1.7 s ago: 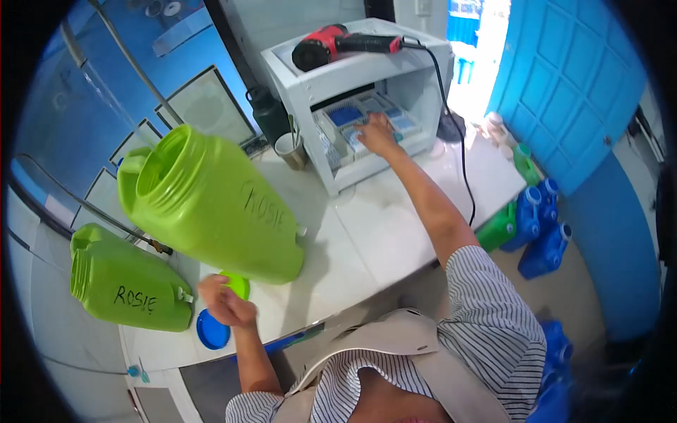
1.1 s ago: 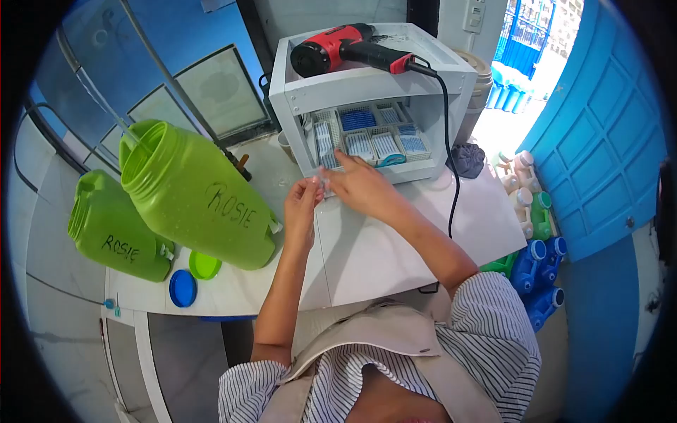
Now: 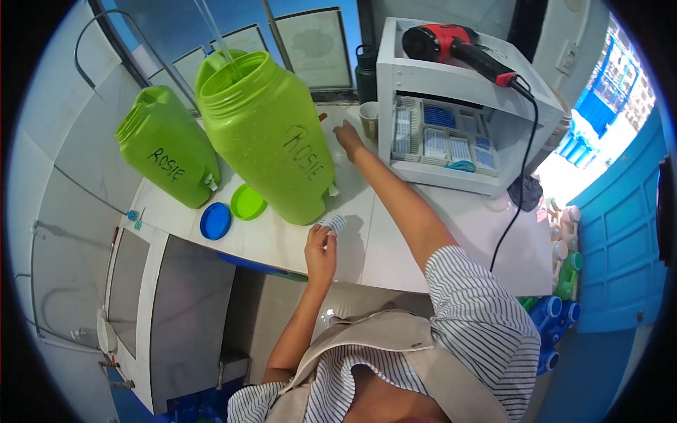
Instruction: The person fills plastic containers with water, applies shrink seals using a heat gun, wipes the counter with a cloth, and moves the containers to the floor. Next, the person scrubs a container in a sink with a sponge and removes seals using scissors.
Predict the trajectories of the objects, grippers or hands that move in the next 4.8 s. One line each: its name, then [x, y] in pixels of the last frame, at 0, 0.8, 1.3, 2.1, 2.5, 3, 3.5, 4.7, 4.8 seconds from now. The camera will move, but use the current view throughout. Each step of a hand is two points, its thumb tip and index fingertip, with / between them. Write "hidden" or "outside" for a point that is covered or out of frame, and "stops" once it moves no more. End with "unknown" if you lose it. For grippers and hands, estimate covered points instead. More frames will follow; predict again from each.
red and black heat gun: [446, 44] [433, 44] [444, 36] [470, 223] [417, 219] [410, 207] [410, 214] [462, 47] [469, 49]
small printed shrink seal: [332, 223] [334, 193] stops
left hand: [332, 233]/[332, 231] [340, 203]/[338, 196] [342, 204]/[343, 202] [327, 204]/[329, 198] [323, 197]/[326, 191] unknown
right hand: [335, 127]/[334, 128] [431, 39]/[424, 30] [461, 51]/[468, 43] [462, 268]/[455, 249] [414, 251]/[410, 245] [409, 237]/[405, 232] [409, 244]/[405, 238] [482, 55]/[486, 50] [469, 104]/[467, 99]

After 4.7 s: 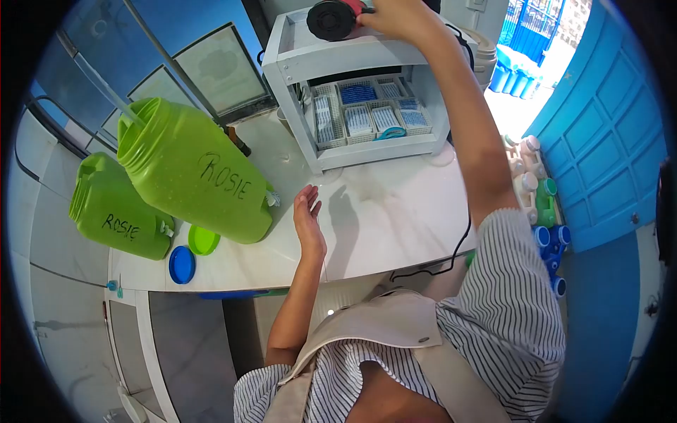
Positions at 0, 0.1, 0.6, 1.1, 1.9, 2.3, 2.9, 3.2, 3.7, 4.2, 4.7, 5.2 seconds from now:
red and black heat gun: [344, 18] [351, 17] [351, 17] [351, 17] [352, 12] [448, 34] [298, 301] [282, 289] [276, 275] [267, 264] [250, 256] [206, 246]
small printed shrink seal: hidden hidden hidden [314, 179] [165, 259] [159, 227] [161, 230] [160, 234] [160, 233] [162, 231] stops
left hand: [300, 198]/[308, 186] [303, 189]/[312, 179] [296, 182]/[307, 176] [297, 183]/[299, 184] [174, 261]/[167, 259] [167, 227]/[166, 226] [167, 233]/[170, 233] [163, 239]/[166, 240] [165, 237]/[168, 239] [169, 236]/[171, 238] [160, 238]/[165, 236] [158, 233]/[165, 229]
right hand: [362, 17]/[367, 11] [357, 71]/[356, 67] [347, 120]/[345, 114] [318, 178]/[310, 158] [367, 26]/[366, 14] [443, 87]/[456, 67] [262, 351]/[268, 317] [256, 334]/[257, 311] [251, 322]/[249, 297] [240, 312]/[238, 291] [227, 297]/[227, 288] [183, 280]/[185, 276]

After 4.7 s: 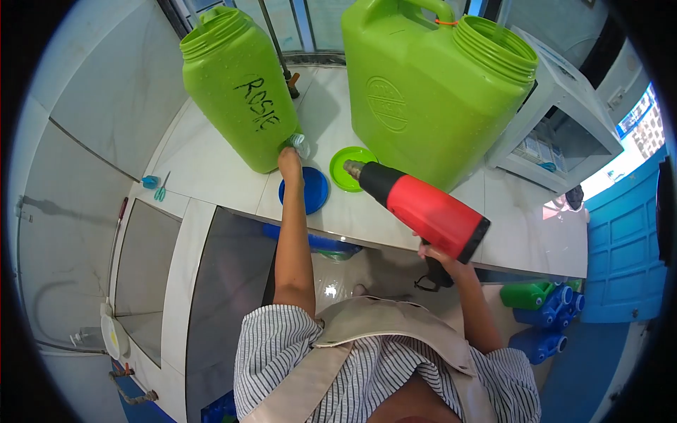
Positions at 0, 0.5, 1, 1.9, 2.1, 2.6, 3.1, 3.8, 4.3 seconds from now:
red and black heat gun: [428, 214] [369, 183] [342, 172] [356, 179] [356, 177] [411, 211] [624, 127] [567, 72] [576, 80]
left hand: [285, 147]/[289, 148] [286, 140]/[295, 139] [280, 146]/[287, 139] [281, 145]/[289, 138] [281, 145]/[288, 137] [282, 142]/[289, 136] [358, 151]/[359, 133] [391, 173]/[382, 159] [387, 197]/[377, 178]
right hand: [419, 251]/[420, 241] [358, 213]/[357, 208] [330, 203]/[331, 199] [344, 206]/[343, 201] [343, 206]/[343, 200] [401, 250]/[402, 247] [619, 163]/[624, 154] [584, 89]/[585, 65] [445, 88]/[437, 89]

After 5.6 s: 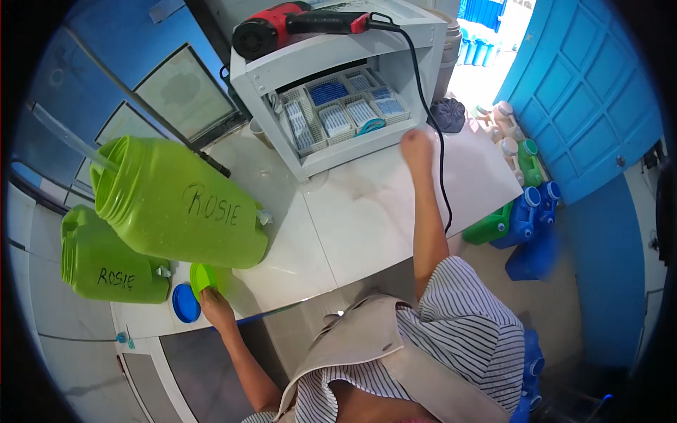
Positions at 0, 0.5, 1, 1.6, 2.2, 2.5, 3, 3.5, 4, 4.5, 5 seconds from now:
gray cloth: [447, 115] [459, 134] [330, 237] [267, 354] [247, 365] [237, 370] [264, 306] [360, 234] [473, 195] [469, 129] [485, 119]
left hand: [214, 290]/[210, 288] [219, 288]/[212, 281] [274, 326]/[276, 318] [250, 330]/[262, 320] [233, 342]/[243, 334] [229, 357]/[239, 349] [225, 299]/[226, 281] [379, 244]/[370, 226] [350, 211]/[360, 201] [321, 239]/[328, 225] [350, 209]/[348, 200]
right hand: [407, 134]/[406, 134] [441, 135]/[449, 132] [309, 261]/[312, 247] [263, 380]/[251, 372] [219, 363]/[227, 362] [219, 369]/[220, 362] [290, 336]/[268, 323] [472, 197]/[459, 189] [456, 207]/[457, 186] [466, 128]/[459, 114] [482, 116]/[481, 114]

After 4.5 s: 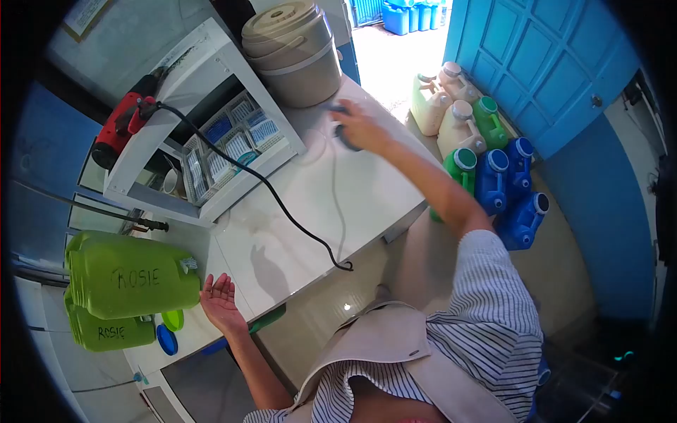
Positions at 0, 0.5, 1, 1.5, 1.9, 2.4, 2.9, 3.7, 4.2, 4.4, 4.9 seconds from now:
green screw lid: [172, 318] [172, 318] [172, 318] [172, 318] [168, 316] [159, 311] [143, 306] [81, 268] [79, 274] stops
gray cloth: [345, 129] [390, 99] [351, 126] [330, 131] stops
left hand: [201, 292]/[210, 276] [221, 260]/[228, 247] [237, 230]/[245, 217] [214, 264]/[214, 251] [176, 327]/[166, 323] [154, 331]/[154, 329] [132, 323]/[130, 312] [66, 295]/[70, 280] [66, 306]/[68, 290] [66, 289]/[66, 274] [72, 304]/[69, 295]
right hand: [344, 127]/[330, 115] [385, 97]/[386, 95] [357, 122]/[348, 115] [313, 100]/[309, 92] [130, 237]/[130, 235] [153, 227]/[153, 221] [159, 230]/[155, 217] [63, 271]/[68, 272] [51, 274]/[57, 257] [64, 287]/[72, 267] [68, 263]/[68, 250]

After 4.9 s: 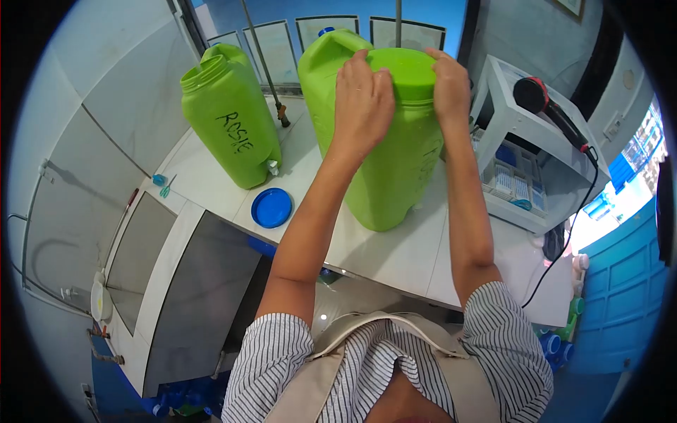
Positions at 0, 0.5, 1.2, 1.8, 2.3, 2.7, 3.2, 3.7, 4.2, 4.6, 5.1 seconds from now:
large printed shrink seal band: hidden hidden hidden hidden [516, 180] [521, 180] [430, 91] [404, 79] [401, 81] stops
left hand: [381, 71]/[363, 56] [289, 103]/[279, 98] [293, 116]/[291, 110] [391, 229]/[396, 226] [488, 190]/[490, 195] [519, 174]/[522, 169] [382, 93]/[382, 75] [361, 60]/[353, 43] [364, 75]/[362, 67] [351, 78]/[339, 66] [342, 32]/[344, 37]
right hand: [442, 61]/[430, 51] [384, 112]/[388, 73] [489, 179]/[492, 171] [480, 164]/[484, 165] [529, 187]/[528, 170] [543, 202]/[536, 194] [487, 107]/[478, 81] [445, 57]/[432, 40] [431, 39]/[420, 29] [488, 34]/[490, 26] [548, 113]/[548, 108]

